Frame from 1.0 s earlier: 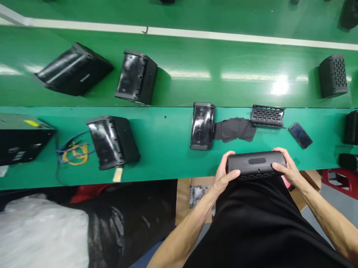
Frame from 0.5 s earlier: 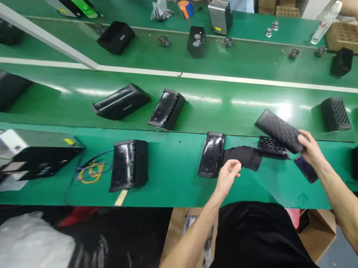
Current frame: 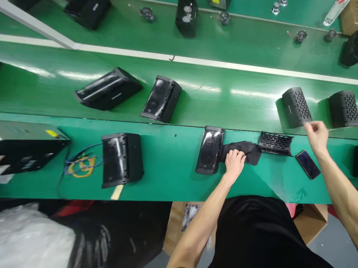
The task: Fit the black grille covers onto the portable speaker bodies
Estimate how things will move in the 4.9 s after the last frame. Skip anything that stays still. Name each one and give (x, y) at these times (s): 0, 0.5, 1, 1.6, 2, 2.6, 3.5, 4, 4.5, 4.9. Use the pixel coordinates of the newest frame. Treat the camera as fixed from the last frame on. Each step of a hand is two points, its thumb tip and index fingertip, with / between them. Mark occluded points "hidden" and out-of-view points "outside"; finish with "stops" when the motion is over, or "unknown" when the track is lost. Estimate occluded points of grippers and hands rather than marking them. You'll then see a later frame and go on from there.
black perforated grille cover: (275, 144) (275, 144) (275, 144) (273, 144) (273, 151) (268, 183) (247, 192) (238, 193) (221, 212) (198, 203)
black mesh cloth piece: (246, 153) (249, 168) (265, 162) (271, 146) (270, 153) (265, 181) (247, 189) (240, 191) (225, 207) (203, 200)
left hand: (245, 156)/(244, 156) (251, 160)/(244, 168) (264, 161)/(258, 160) (259, 136)/(260, 134) (262, 141)/(253, 143) (252, 181)/(246, 171) (226, 190)/(227, 177) (217, 193)/(223, 178) (204, 173)/(220, 186) (194, 172)/(215, 179)
right hand: (293, 137)/(292, 139) (256, 169)/(255, 166) (274, 157)/(273, 160) (287, 141)/(289, 138) (285, 145)/(288, 139) (283, 173)/(280, 168) (267, 182)/(265, 173) (260, 187)/(260, 181) (239, 190)/(241, 186) (208, 142)/(214, 139)

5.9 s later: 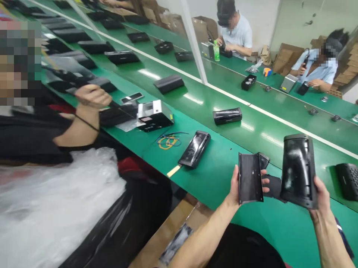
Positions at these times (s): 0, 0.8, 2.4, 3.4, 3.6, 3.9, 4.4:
black speaker body: (298, 171) (292, 193) (299, 193) (287, 216) (287, 219) (283, 226) (284, 226)
black perforated grille cover: (250, 178) (276, 187) hidden hidden hidden hidden hidden
left hand: (237, 163)/(265, 172) (277, 182)/(296, 184) (270, 188)/(274, 164) (274, 207)/(273, 179) (274, 208)/(274, 181) (275, 212)/(271, 190) (278, 208)/(274, 190)
right hand: (313, 175)/(293, 164) (286, 200)/(307, 175) (294, 222)/(312, 187) (317, 249)/(321, 218) (316, 250)/(322, 222) (312, 249)/(313, 226) (311, 244)/(309, 227)

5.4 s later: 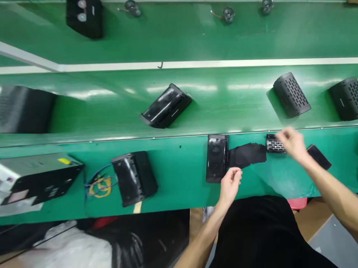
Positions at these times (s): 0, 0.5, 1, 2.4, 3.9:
black perforated grille cover: (276, 144) (276, 144) (276, 144) (277, 144) (275, 153)
black mesh cloth piece: (248, 155) (248, 157) (250, 156) (277, 146) (276, 154)
left hand: (240, 170)/(241, 171) (241, 162)/(241, 157) (240, 163)/(242, 154) (264, 144)/(262, 139) (264, 147)/(257, 149)
right hand: (276, 134)/(278, 137) (259, 157)/(259, 160) (264, 165)/(265, 167) (290, 143)/(293, 142) (293, 155)/(295, 149)

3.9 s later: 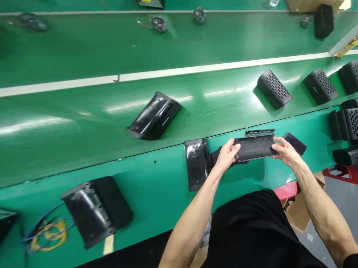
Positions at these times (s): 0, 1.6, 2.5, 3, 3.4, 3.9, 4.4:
black speaker body: (154, 116) (154, 116) (160, 121) (248, 149) (238, 171) (221, 207) (210, 200)
black perforated grille cover: (255, 147) (219, 181) (101, 217) (139, 207) (174, 210) (209, 195) (209, 192)
black mesh cloth piece: (255, 148) (226, 173) (145, 196) (168, 188) (193, 190) hidden hidden
left hand: (242, 144)/(238, 147) (198, 175)/(207, 167) (94, 224)/(144, 172) (127, 196)/(175, 162) (156, 194)/(203, 168) (200, 180)/(232, 164) (197, 181)/(226, 157)
right hand: (271, 145)/(273, 140) (244, 163)/(251, 160) (177, 122)/(160, 110) (270, 127)/(245, 127) unknown

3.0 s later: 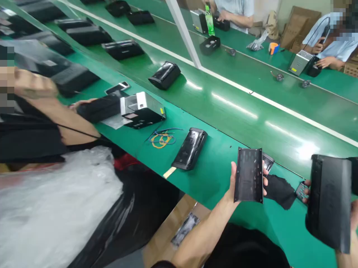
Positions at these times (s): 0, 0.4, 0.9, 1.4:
black speaker body: (330, 203) (319, 212) (302, 227) (291, 212)
black perforated grille cover: (249, 175) (263, 192) (275, 203) (277, 202)
black mesh cloth piece: (249, 175) (263, 192) hidden hidden
left hand: (232, 160)/(263, 163) (249, 173)/(278, 183) (271, 190)/(291, 199) (279, 190)/(297, 190)

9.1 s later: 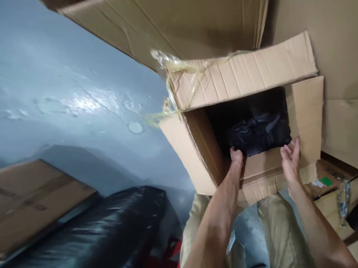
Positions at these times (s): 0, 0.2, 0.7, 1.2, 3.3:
bunch of black cloth pieces: (259, 134) (259, 134) (250, 133) (250, 133) (268, 164)
left hand: (239, 143)/(236, 143) (242, 146)/(240, 144) (247, 143)/(241, 143) (254, 141)/(249, 144) (230, 150)/(233, 146)
right hand: (280, 148)/(291, 138) (259, 145)/(259, 141) (250, 141)/(251, 138) (255, 140)/(254, 138) (290, 160)/(287, 149)

